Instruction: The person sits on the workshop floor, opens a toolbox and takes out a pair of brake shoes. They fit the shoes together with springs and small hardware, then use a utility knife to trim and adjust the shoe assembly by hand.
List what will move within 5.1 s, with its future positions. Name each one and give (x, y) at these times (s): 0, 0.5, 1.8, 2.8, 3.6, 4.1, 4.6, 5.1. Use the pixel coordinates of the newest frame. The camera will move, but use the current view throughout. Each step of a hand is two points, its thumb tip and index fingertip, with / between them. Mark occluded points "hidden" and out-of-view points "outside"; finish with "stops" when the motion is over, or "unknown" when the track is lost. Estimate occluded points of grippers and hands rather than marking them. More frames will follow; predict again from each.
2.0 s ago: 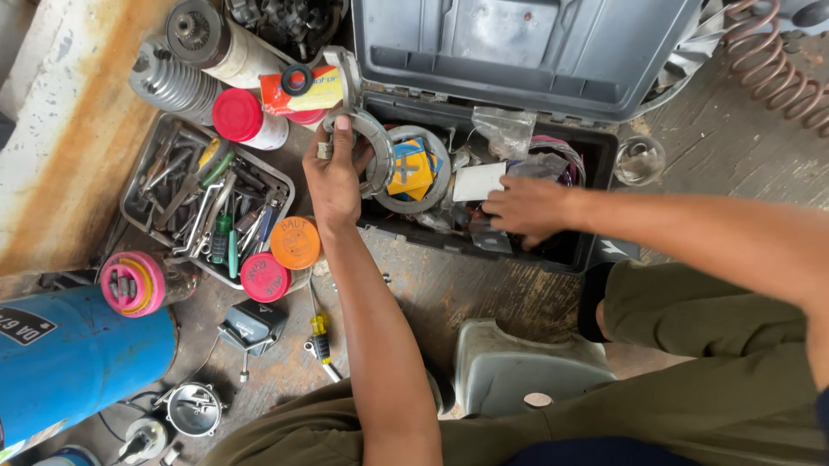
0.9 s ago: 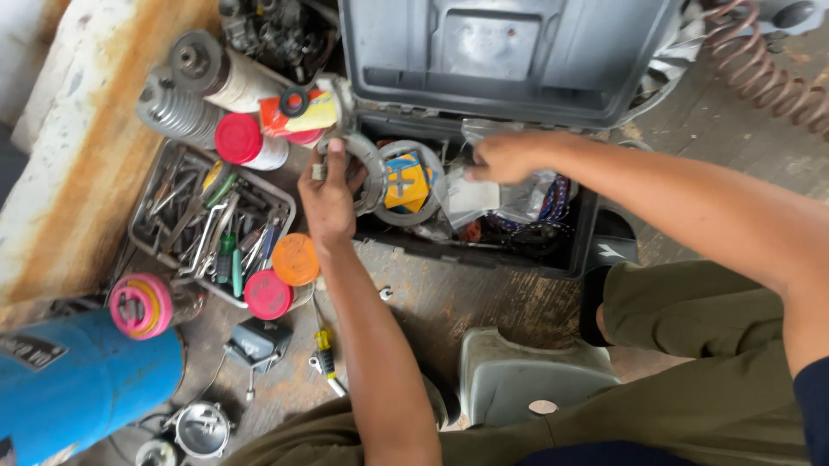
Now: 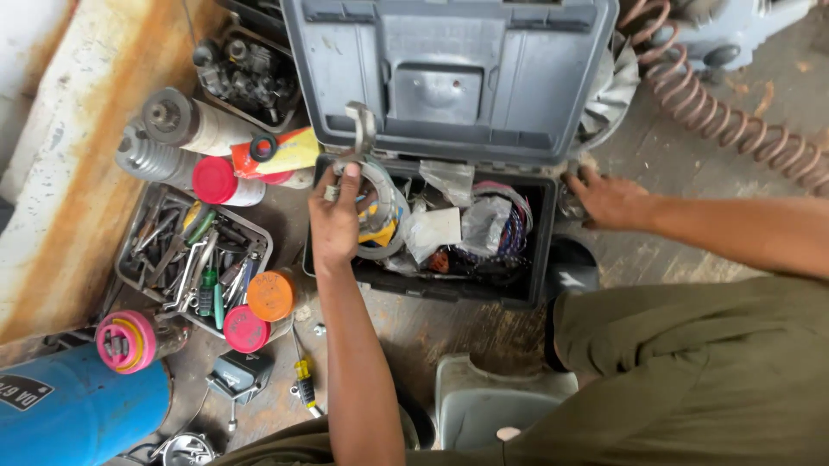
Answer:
grey plastic toolbox with yellow handle: (438, 162) (438, 162) (438, 162) (471, 149) (456, 207) (456, 218) stops
curved metal brake shoe: (380, 194) (343, 204) (329, 213) (318, 216) (286, 235) (280, 239) (308, 238) (324, 235)
curved metal brake shoe: (363, 136) (310, 148) (293, 159) (272, 160) (221, 196) (218, 205) (256, 194) (284, 190)
small clear jar with white and blue label: (574, 194) (564, 253) (473, 268) (469, 259) (469, 259) hidden hidden hidden
left hand: (352, 169)/(361, 164) (304, 185)/(311, 169) (291, 194)/(291, 182) (273, 201)/(283, 188) (224, 232)/(239, 219) (219, 235)/(224, 227) (257, 221)/(263, 219) (280, 217)/(278, 222)
right hand: (593, 226)/(573, 177) (612, 264)/(561, 223) (460, 289)/(464, 252) (514, 6)/outside (508, 210)/(496, 179) (472, 283)/(443, 281) (448, 284)/(420, 282) (420, 282)/(404, 259)

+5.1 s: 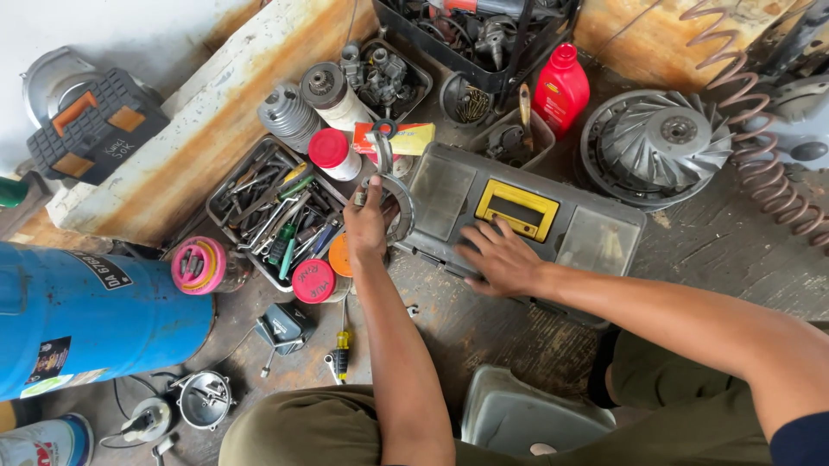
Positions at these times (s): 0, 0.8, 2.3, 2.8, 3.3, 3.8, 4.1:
grey plastic toolbox with yellow handle: (521, 227) (393, 417) stops
curved metal brake shoe: (402, 205) (443, 158) (252, 297) (155, 433) outside outside outside
curved metal brake shoe: (383, 155) (487, 199) (334, 250) (238, 309) outside outside outside
left hand: (373, 175)/(367, 182) (410, 157)/(428, 171) (205, 335)/(246, 297) outside/(158, 440) outside outside outside
right hand: (469, 275)/(463, 249) (493, 213)/(498, 198) (337, 258)/(329, 229) (260, 311)/(217, 292) outside outside outside

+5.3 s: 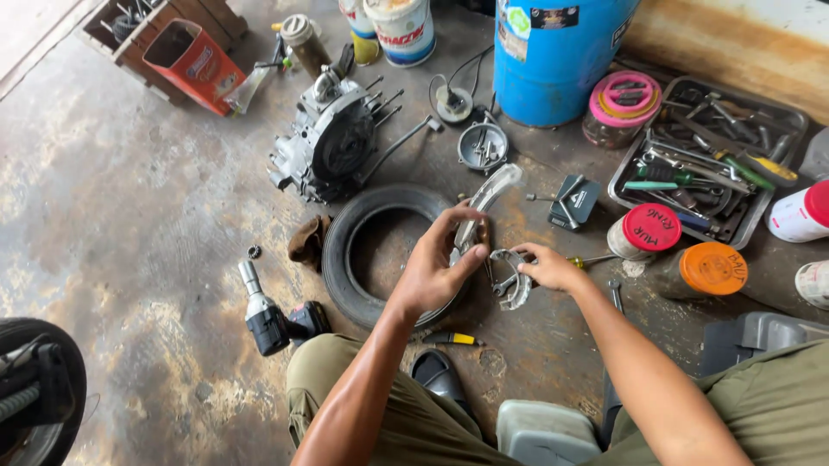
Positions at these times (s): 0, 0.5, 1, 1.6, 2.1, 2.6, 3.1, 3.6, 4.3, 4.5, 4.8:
curved metal brake shoe: (479, 205) (495, 227) (486, 266) (498, 264) (490, 253) (476, 250) (447, 253) (455, 249) (388, 244) (375, 245) (383, 242)
curved metal brake shoe: (517, 277) (569, 198) (575, 207) (579, 212) (570, 211) (527, 211) (529, 210) (535, 227) (539, 235) (535, 235) (531, 233)
left hand: (486, 253)/(482, 217) (490, 262)/(480, 206) (466, 233)/(475, 207) (475, 244)/(478, 224) (457, 233)/(469, 214) (439, 228)/(455, 210) (416, 224)/(453, 201) (475, 240)/(476, 216) (473, 231)/(469, 221) (472, 226)/(469, 212) (474, 228)/(468, 213)
right hand: (520, 269)/(512, 252) (566, 180)/(561, 136) (571, 187)/(561, 147) (578, 181)/(567, 181) (564, 190)/(564, 168) (527, 230)/(545, 173) (537, 229)/(547, 170) (534, 242)/(532, 205) (530, 252)/(523, 215) (525, 251)/(521, 216) (517, 249)/(516, 217)

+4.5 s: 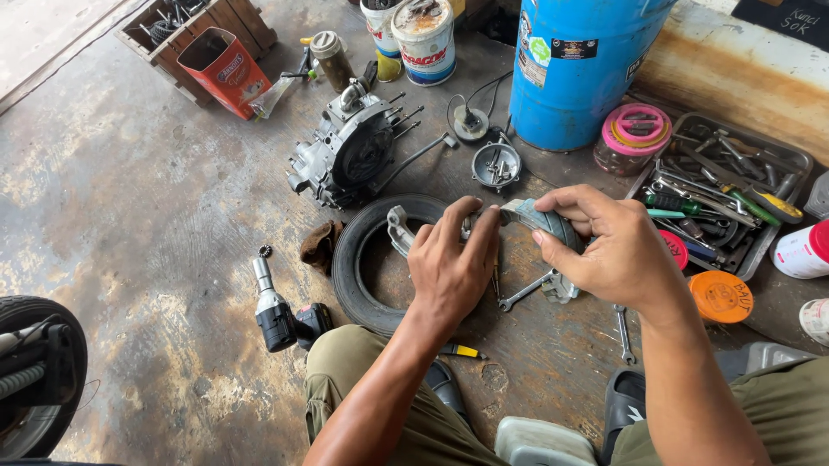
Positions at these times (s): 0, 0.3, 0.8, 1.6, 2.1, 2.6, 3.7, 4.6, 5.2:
curved metal brake shoe: (402, 230) (408, 229) (441, 223) (512, 265) (520, 260) (528, 267) (469, 239) (511, 263) (528, 344)
curved metal brake shoe: (554, 229) (550, 228) (585, 214) (593, 257) (580, 262) (581, 266) (610, 281) (616, 292) (595, 291)
left hand: (494, 219)/(493, 204) (495, 222)/(491, 206) (451, 214)/(449, 210) (550, 247)/(541, 226) (546, 242)/(544, 238) (539, 249)/(535, 246) (552, 265)/(562, 252) (527, 256)/(521, 250) (568, 276)/(568, 322)
right hand: (543, 244)/(542, 211) (535, 243)/(537, 212) (578, 224)/(580, 192) (579, 288)/(609, 244) (560, 281)/(590, 252) (564, 278)/(589, 255) (597, 293)/(604, 265) (603, 288)/(601, 261) (608, 296)/(592, 276)

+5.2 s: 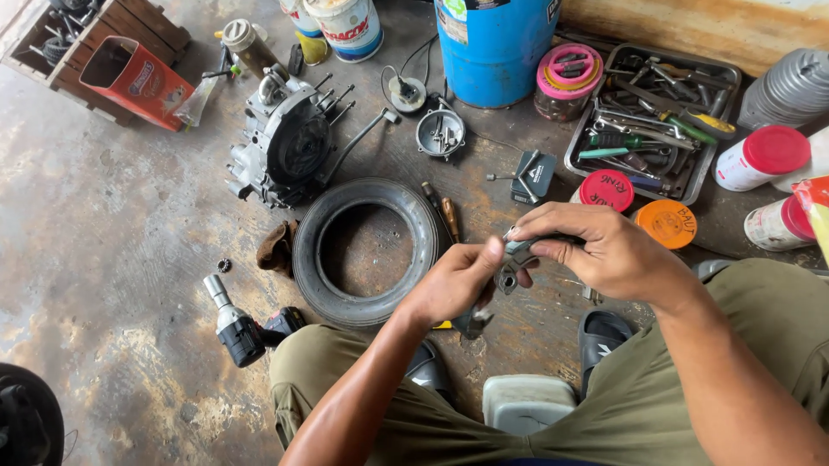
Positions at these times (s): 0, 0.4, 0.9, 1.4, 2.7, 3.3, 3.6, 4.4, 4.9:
curved metal brake shoe: (471, 317) (484, 316) (489, 294) (499, 296) (501, 283) (497, 278) (492, 276) (501, 274) (482, 279)
curved metal brake shoe: (525, 252) (521, 220) (500, 185) (471, 179) (470, 190) (462, 187) (465, 186) (473, 187) (463, 184)
left hand: (495, 243)/(510, 286) (506, 242)/(519, 247) (471, 223)/(505, 217) (476, 234)/(495, 209) (512, 243)/(509, 222) (500, 242)/(499, 216) (504, 242)/(499, 215) (505, 234)/(504, 215) (454, 226)/(479, 215)
right hand: (535, 256)/(516, 240) (529, 235)/(518, 206) (611, 202)/(613, 172) (526, 242)/(527, 227) (530, 234)/(534, 234) (527, 237)/(526, 224) (524, 241)/(524, 233) (522, 235)/(528, 230) (540, 248)/(562, 264)

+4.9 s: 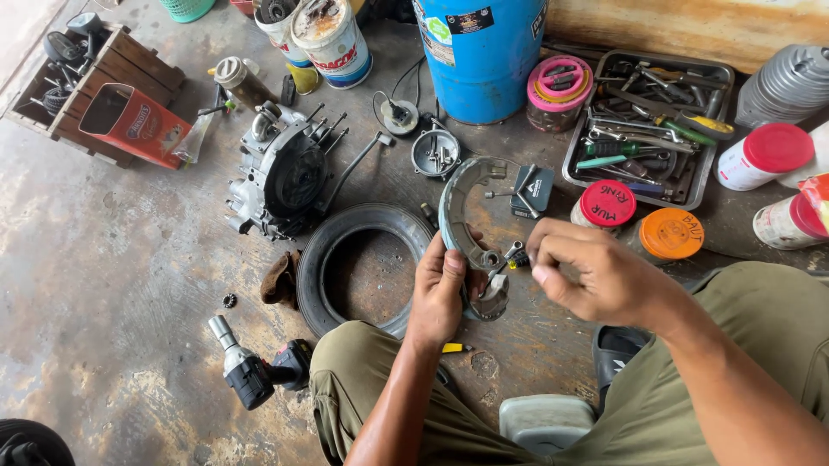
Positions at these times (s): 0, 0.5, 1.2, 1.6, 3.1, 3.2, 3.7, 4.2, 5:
curved metal brake shoe: (482, 303) (487, 325) (485, 342) (468, 314) (478, 310) (477, 314) (482, 321) (481, 323) (470, 344)
curved metal brake shoe: (456, 207) (479, 229) (498, 244) (462, 224) (476, 228) (479, 228) (489, 234) (487, 236) (493, 252)
left hand: (449, 250)/(475, 237) (461, 246)/(492, 252) (480, 239)/(503, 273) (443, 231)/(476, 240) (468, 249)/(490, 250) (462, 250)/(492, 252) (470, 251)/(494, 262) (467, 247)/(491, 269) (470, 242)/(489, 276)
right hand: (538, 271)/(562, 286) (514, 281)/(503, 281) (512, 276)/(519, 285) (548, 283)/(556, 292) (538, 234)/(542, 233) (552, 253)/(548, 267) (508, 283)/(494, 281) (509, 272)/(493, 271) (506, 281)/(502, 287)

